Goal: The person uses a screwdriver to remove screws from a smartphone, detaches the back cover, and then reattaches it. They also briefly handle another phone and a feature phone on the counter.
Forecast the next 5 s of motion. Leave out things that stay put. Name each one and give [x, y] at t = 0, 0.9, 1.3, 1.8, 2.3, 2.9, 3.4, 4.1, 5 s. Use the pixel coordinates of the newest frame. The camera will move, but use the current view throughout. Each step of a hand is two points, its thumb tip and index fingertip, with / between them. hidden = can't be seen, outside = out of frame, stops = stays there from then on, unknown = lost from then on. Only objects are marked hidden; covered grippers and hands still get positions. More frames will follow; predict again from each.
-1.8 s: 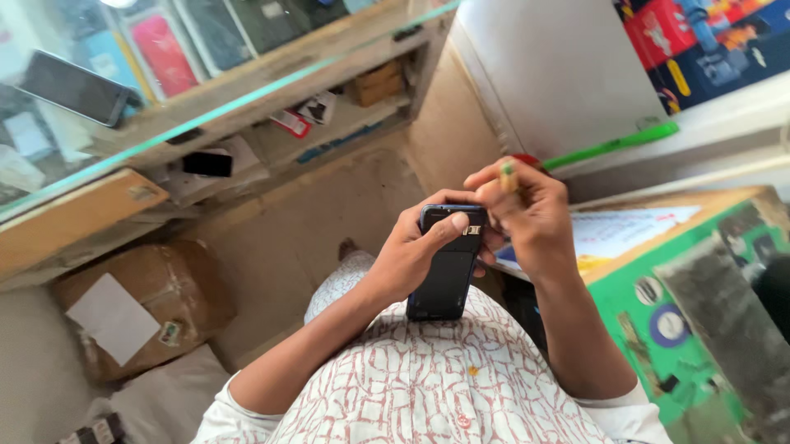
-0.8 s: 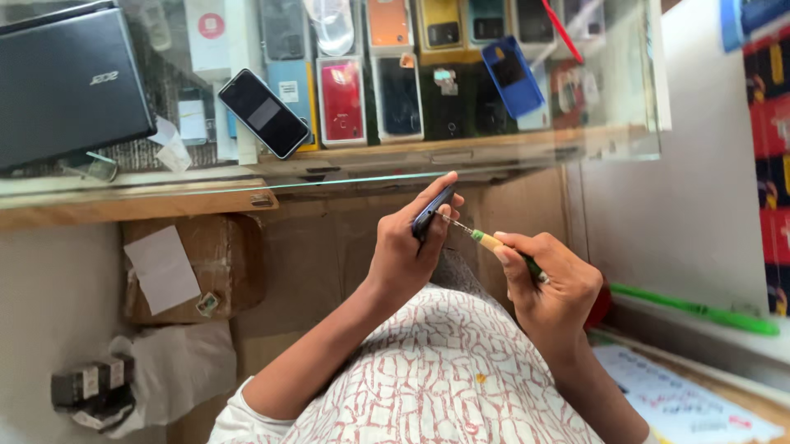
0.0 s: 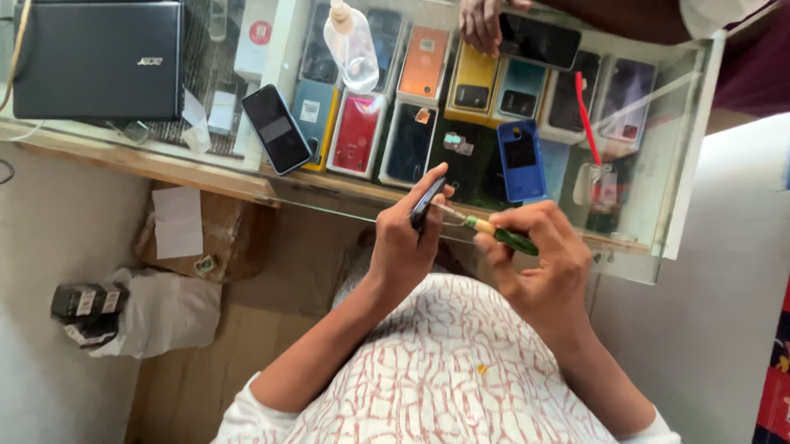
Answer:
dark smartphone without back cover: [427, 203] [418, 177] [409, 169] [402, 161] [408, 191] [429, 196] [446, 196] [449, 194] [457, 186]
green and yellow screwdriver: [486, 227] [466, 194] [452, 181] [442, 173] [472, 178] [471, 199] [485, 203] [488, 202] [494, 192]
touchscreen smartphone in teal case: [276, 128] [276, 128] [276, 128] [276, 128] [276, 128] [276, 128] [292, 143] [294, 145] [288, 133]
left hand: [440, 196]/[438, 162] [432, 172]/[433, 138] [421, 168]/[425, 139] [413, 159]/[419, 135] [413, 154]/[430, 151] [376, 165]/[394, 138] [259, 125]/[304, 110] [269, 130]/[310, 124] [277, 128]/[233, 96]
right hand: [484, 233]/[501, 222] [469, 189]/[479, 196] [452, 181]/[463, 177] [443, 174]/[450, 168] [478, 184]/[478, 162] [443, 206]/[446, 209] [458, 207]/[458, 210] [464, 206]/[468, 204] [472, 197]/[476, 193]

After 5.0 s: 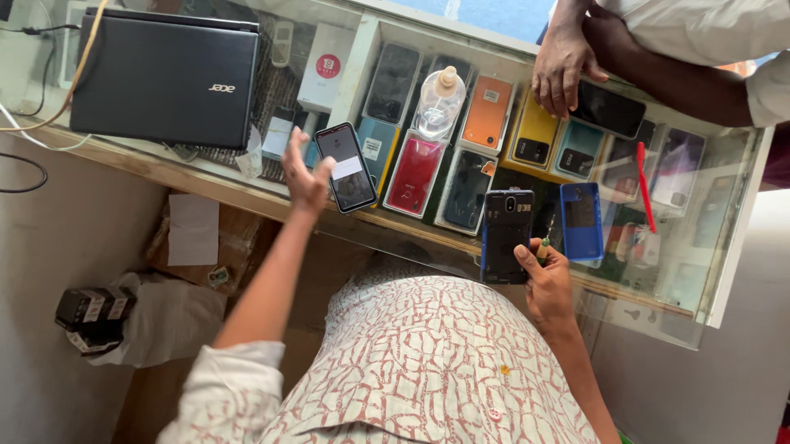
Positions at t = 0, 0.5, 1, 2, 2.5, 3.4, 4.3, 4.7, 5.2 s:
left hand: [334, 160]/[296, 126] [357, 168]/[310, 134] [330, 162]/[302, 133] [321, 161]/[297, 135] [334, 196]/[320, 168] [337, 199]/[318, 167] [354, 183]/[314, 159] [360, 185]/[315, 157] [334, 190]/[317, 160]

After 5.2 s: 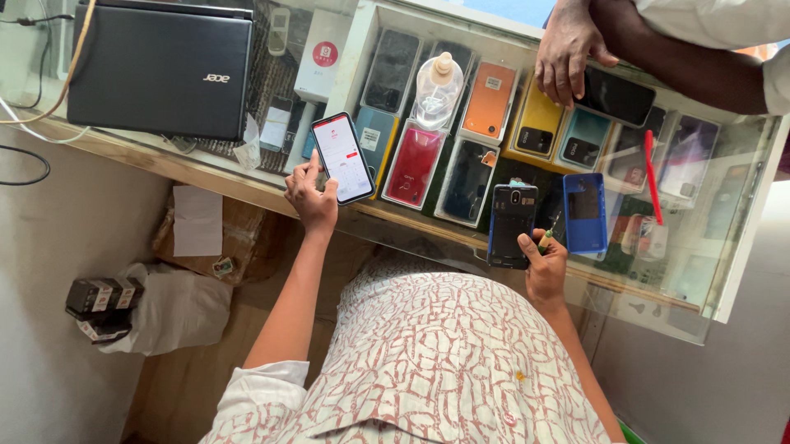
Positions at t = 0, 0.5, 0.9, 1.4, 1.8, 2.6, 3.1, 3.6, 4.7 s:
dark smartphone without back cover: [512, 226] [511, 227] [513, 229] [512, 228] [512, 228] [485, 228] [461, 244] [488, 252] [467, 272]
green and yellow screwdriver: [547, 238] [546, 240] [549, 242] [548, 240] [547, 240] [536, 238] [621, 223] [637, 249] [605, 214]
left hand: [334, 184]/[316, 154] [344, 157]/[309, 136] [343, 153]/[310, 137] [377, 181]/[308, 144] [365, 184]/[303, 138] [467, 190]/[498, 182] [421, 200]/[463, 188] [441, 200]/[496, 195] [423, 220]/[481, 216]
right hand: [524, 238]/[527, 235] [523, 240]/[527, 237] [524, 241]/[527, 238] [523, 240]/[526, 237] [524, 239]/[527, 236] [510, 237]/[504, 243] [597, 214]/[603, 212] [612, 242]/[619, 240] [599, 222]/[611, 210]

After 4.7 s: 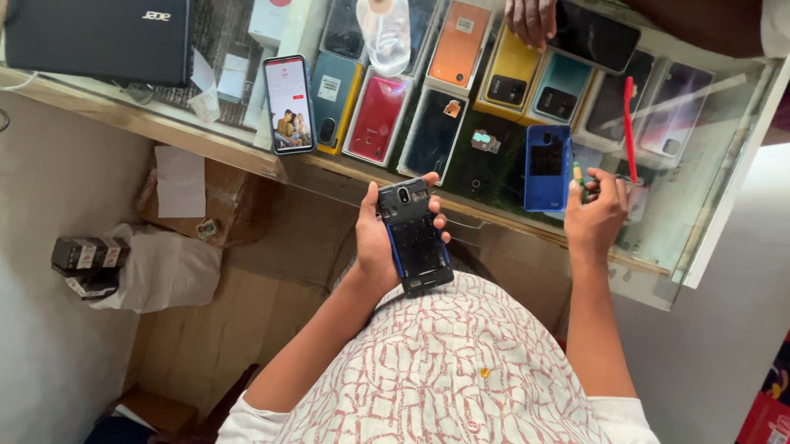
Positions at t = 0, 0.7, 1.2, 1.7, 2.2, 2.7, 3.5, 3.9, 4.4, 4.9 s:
dark smartphone without back cover: [415, 236] [337, 208] [427, 180] [469, 193] [477, 190] [489, 179] stops
green and yellow screwdriver: [578, 176] [563, 185] stops
keypad feature phone with white cable: [136, 92] [136, 92] [136, 92] [108, 106] [125, 128] [112, 183] [138, 123] [146, 116] [145, 110] [145, 108]
left hand: [373, 180]/[436, 176] [275, 174]/[325, 157] [200, 199]/[217, 205] [86, 72]/[71, 86] [91, 127]/[94, 118] [90, 182]/[79, 179] [110, 129]/[93, 108] [123, 117]/[104, 104] [118, 119]/[95, 94] [120, 115]/[98, 92]
right hand: [576, 186]/[588, 173] [361, 200]/[347, 165] [393, 205]/[437, 161] [430, 209]/[480, 185] [441, 203]/[490, 184] [458, 194]/[502, 175] [453, 193]/[485, 171] [413, 189]/[427, 165] [407, 191]/[412, 169] [394, 190]/[397, 168]

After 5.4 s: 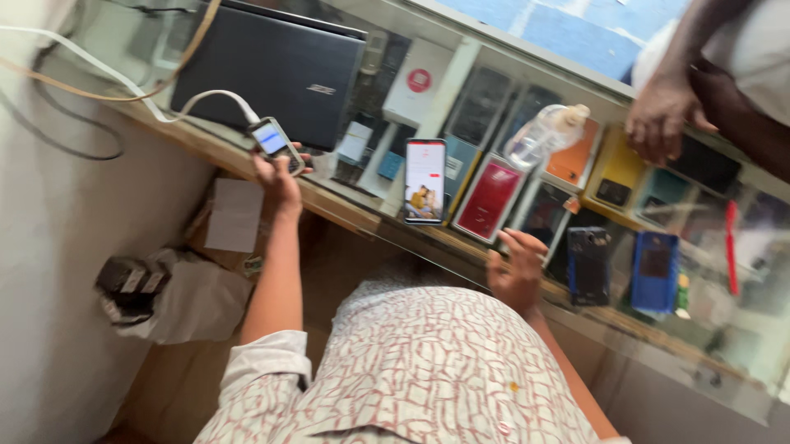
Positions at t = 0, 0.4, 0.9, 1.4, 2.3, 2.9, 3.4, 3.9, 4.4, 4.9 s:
right hand: [496, 253]/[502, 233] [420, 205]/[437, 170] [408, 202]/[436, 160] [422, 227]/[449, 180] [424, 220]/[438, 191] [417, 219]/[428, 191] [422, 219]/[436, 188] [426, 218]/[437, 193] [427, 218]/[431, 199] [412, 229]/[419, 194]

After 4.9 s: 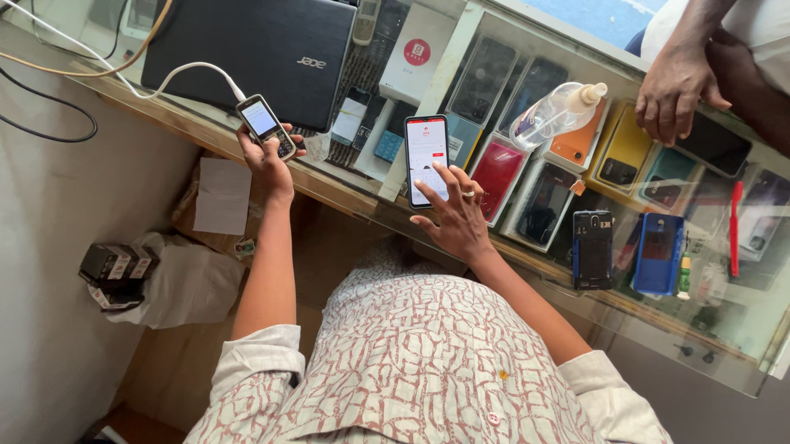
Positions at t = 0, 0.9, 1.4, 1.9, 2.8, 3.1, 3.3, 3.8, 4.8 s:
keypad feature phone with white cable: [265, 127] [265, 128] [265, 130] [262, 129] [263, 128] [263, 127] [262, 128] [263, 127] [205, 180]
left hand: [273, 140]/[255, 113] [273, 140]/[255, 115] [272, 140]/[255, 114] [271, 141]/[254, 114] [271, 141]/[252, 115] [271, 139]/[252, 113] [271, 139]/[254, 113] [271, 140]/[253, 113] [196, 182]/[194, 177]
right hand: [411, 221]/[419, 183] [411, 182]/[426, 147] [412, 183]/[427, 147] [414, 184]/[427, 149] [431, 200]/[441, 178] [446, 198]/[441, 187] [443, 198]/[439, 188] [425, 196]/[430, 170] [435, 181]/[454, 149]

